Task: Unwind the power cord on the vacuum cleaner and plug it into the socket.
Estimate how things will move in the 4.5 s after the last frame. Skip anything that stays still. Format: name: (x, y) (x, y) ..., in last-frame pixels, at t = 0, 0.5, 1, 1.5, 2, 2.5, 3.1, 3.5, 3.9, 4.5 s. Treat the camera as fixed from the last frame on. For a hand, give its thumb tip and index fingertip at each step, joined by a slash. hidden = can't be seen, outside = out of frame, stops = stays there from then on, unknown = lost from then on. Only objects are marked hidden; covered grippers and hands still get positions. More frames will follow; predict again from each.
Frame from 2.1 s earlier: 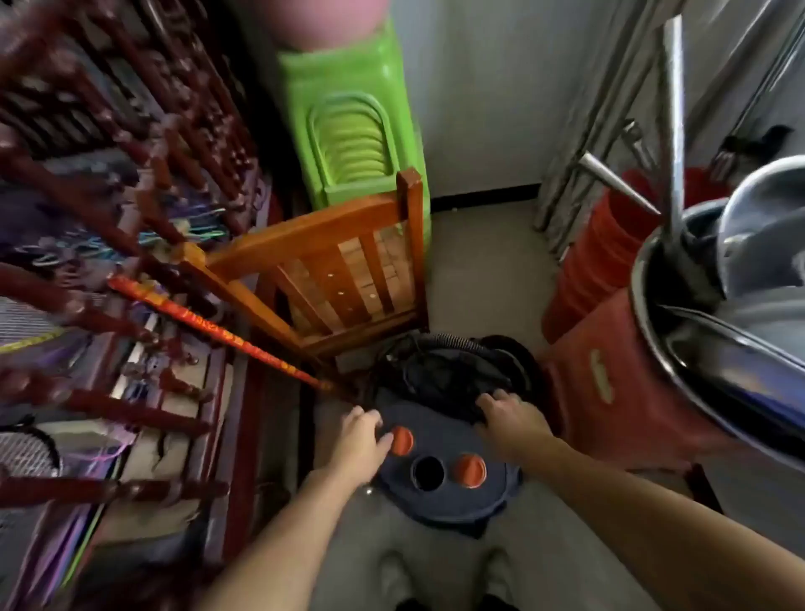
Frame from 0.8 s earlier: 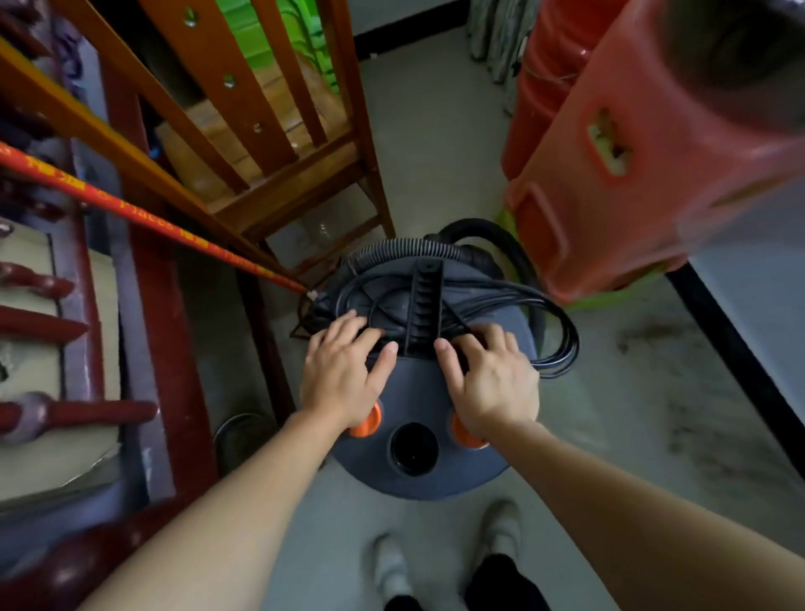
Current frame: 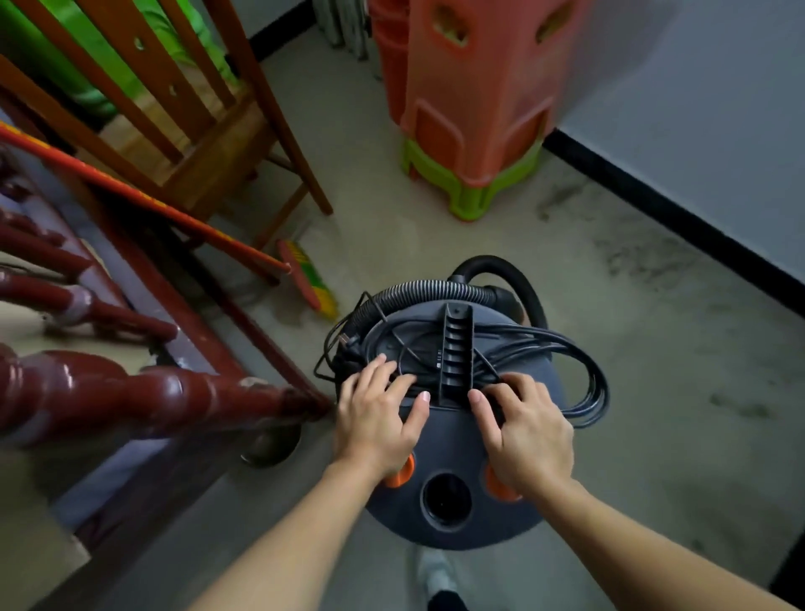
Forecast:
gray canister vacuum cleaner: (450, 422) (434, 554) outside outside outside outside outside stops
black power cord with plug: (516, 343) (516, 343) (516, 343) outside outside outside outside outside outside outside
left hand: (421, 394)/(410, 381) (406, 536)/(397, 505) outside/(333, 597) outside outside outside outside/(227, 609) outside/(265, 556) outside outside
right hand: (477, 393)/(487, 400) (470, 542)/(484, 538) outside outside outside outside outside outside outside outside

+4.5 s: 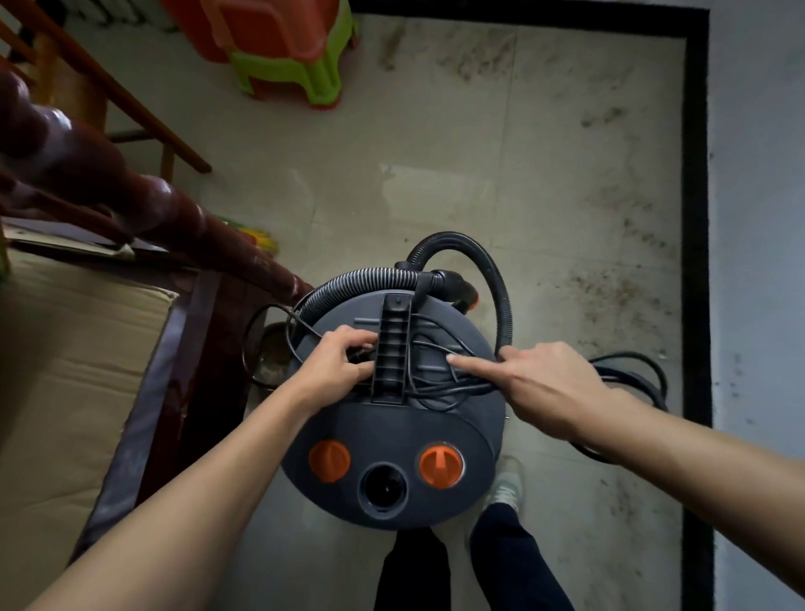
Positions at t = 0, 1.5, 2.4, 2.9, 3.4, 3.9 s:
black power cord with plug: (472, 378) (436, 348) (339, 357) (327, 331) (318, 334) (318, 263)
left hand: (385, 364)/(388, 339) (365, 342)/(355, 342) (283, 344)/(264, 319) (343, 337)/(295, 360) (276, 327)/(253, 322) (274, 152)/(274, 137)
right hand: (496, 366)/(443, 342) (481, 336)/(474, 329) (419, 349)/(418, 337) (404, 382)/(397, 365) (418, 364)/(414, 329) (476, 308)/(476, 304)

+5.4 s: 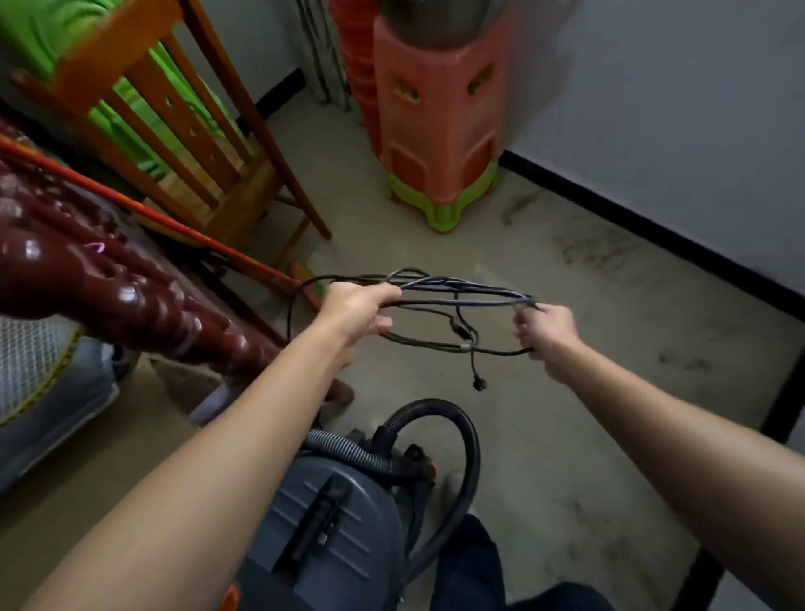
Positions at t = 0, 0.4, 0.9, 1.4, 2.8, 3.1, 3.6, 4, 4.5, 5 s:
black power cord with plug: (440, 300) (494, 267) (467, 212) (433, 203) (750, 195) outside outside (791, 336) (802, 338) (795, 338)
left hand: (398, 292)/(391, 297) (391, 252)/(383, 260) (424, 75)/(396, 115) outside/(410, 5) (752, 173)/(719, 183) (787, 194)/(770, 192) (789, 288)/(777, 292) (778, 312)/(771, 313) (788, 319)/(782, 320) (779, 314)/(778, 315)
right hand: (515, 303)/(515, 318) (573, 235)/(587, 251) (542, 308)/(543, 319) (464, 170)/(464, 166) outside outside outside outside outside outside

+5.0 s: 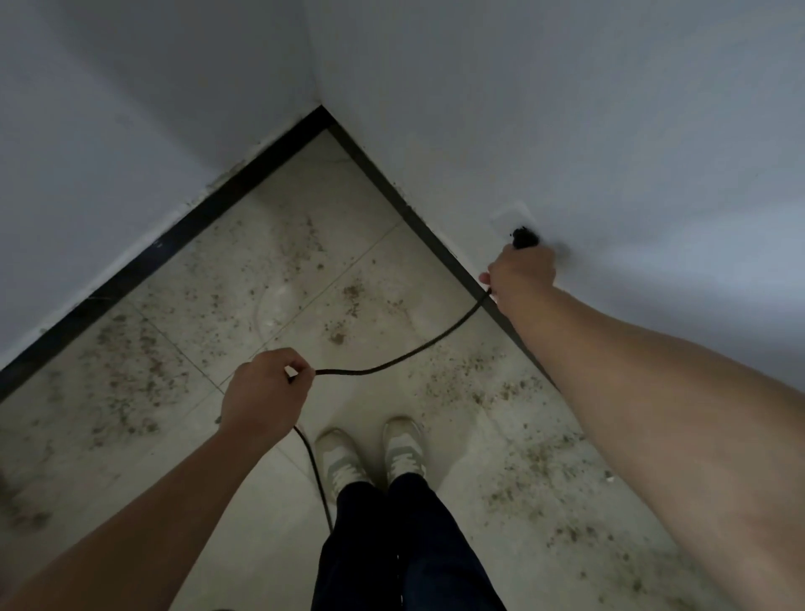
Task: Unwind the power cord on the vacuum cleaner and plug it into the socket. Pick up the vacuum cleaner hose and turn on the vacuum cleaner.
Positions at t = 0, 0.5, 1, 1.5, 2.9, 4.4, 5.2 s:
black power cord with plug: (358, 372) (337, 380) (265, 551) outside (305, 594) stops
black ribbed vacuum hose with nozzle: (424, 588) (424, 588) (424, 588) (424, 588) outside outside outside
left hand: (308, 365)/(311, 376) (284, 440)/(267, 442) outside outside outside outside outside
right hand: (497, 255)/(496, 260) (510, 241)/(503, 254) (229, 551)/(221, 577) outside outside outside outside

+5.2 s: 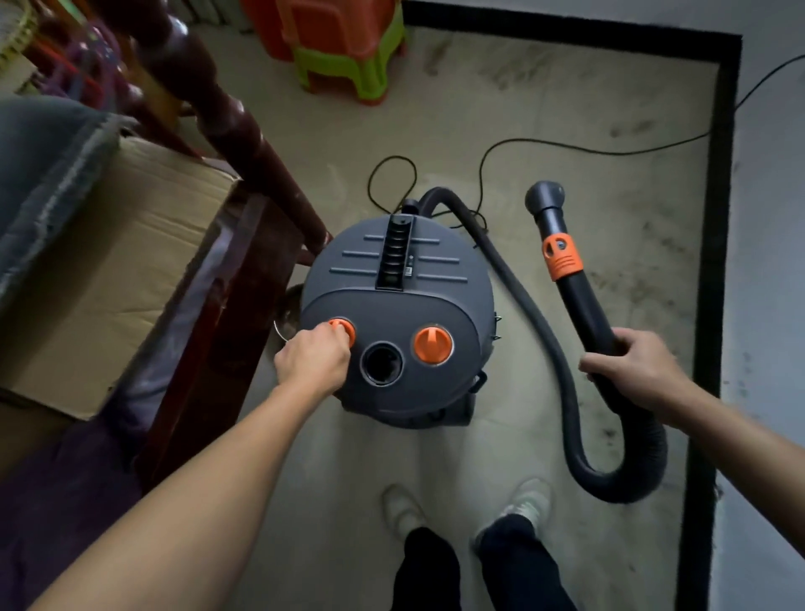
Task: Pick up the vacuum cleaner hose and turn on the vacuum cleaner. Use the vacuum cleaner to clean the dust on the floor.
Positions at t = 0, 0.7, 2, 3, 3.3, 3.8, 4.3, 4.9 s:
black ribbed vacuum hose with nozzle: (616, 485) (688, 479) outside outside outside (497, 29) (467, 66) (476, 55)
left hand: (331, 323)/(324, 339) (362, 339)/(346, 328) (647, 40)/(646, 32) outside outside (458, 20)/(454, 13) (438, 62)/(432, 67) (451, 54)/(448, 62)
right hand: (580, 365)/(587, 358) (606, 353)/(619, 351) outside outside outside outside (478, 11)/(484, 12) (479, 9)/outside

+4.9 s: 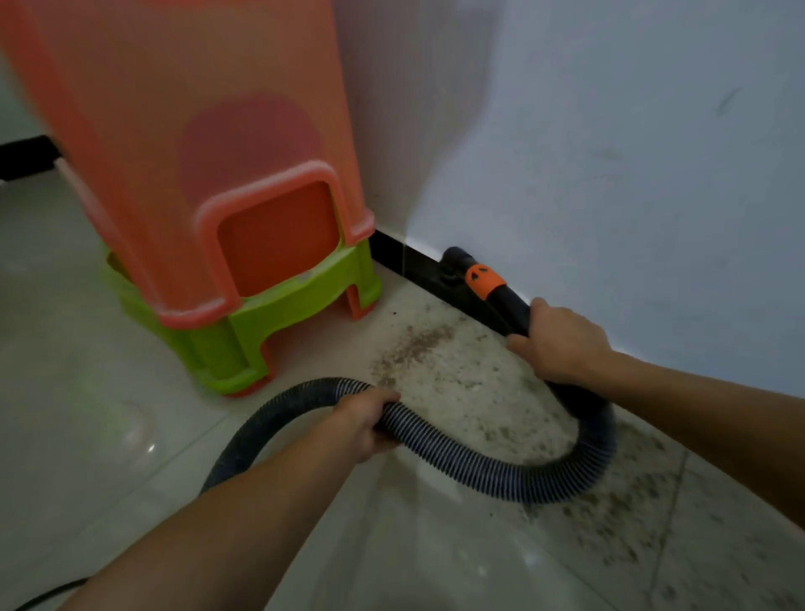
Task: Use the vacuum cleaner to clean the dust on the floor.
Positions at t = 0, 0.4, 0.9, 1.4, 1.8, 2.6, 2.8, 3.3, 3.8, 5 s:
black ribbed vacuum hose with nozzle: (453, 456) (492, 485) (426, 470) (383, 469) (393, 500) (441, 507) (437, 511) (414, 504) (418, 509) (392, 554)
left hand: (405, 397)/(396, 404) (435, 405)/(425, 410) (347, 378)/(335, 391) (304, 389)/(290, 396) (327, 416)/(307, 422) (371, 418)/(352, 418) (363, 419)/(346, 422) (337, 414)/(317, 417) (345, 429)/(328, 430) (321, 446)/(304, 446)
right hand: (506, 335)/(533, 323) (591, 399)/(606, 388) (509, 378)/(520, 368) (471, 359)/(478, 352) (485, 376)/(490, 368) (556, 389)/(564, 384) (548, 384)/(554, 379) (510, 374)/(521, 362) (506, 373)/(515, 364) (467, 413)/(470, 396)

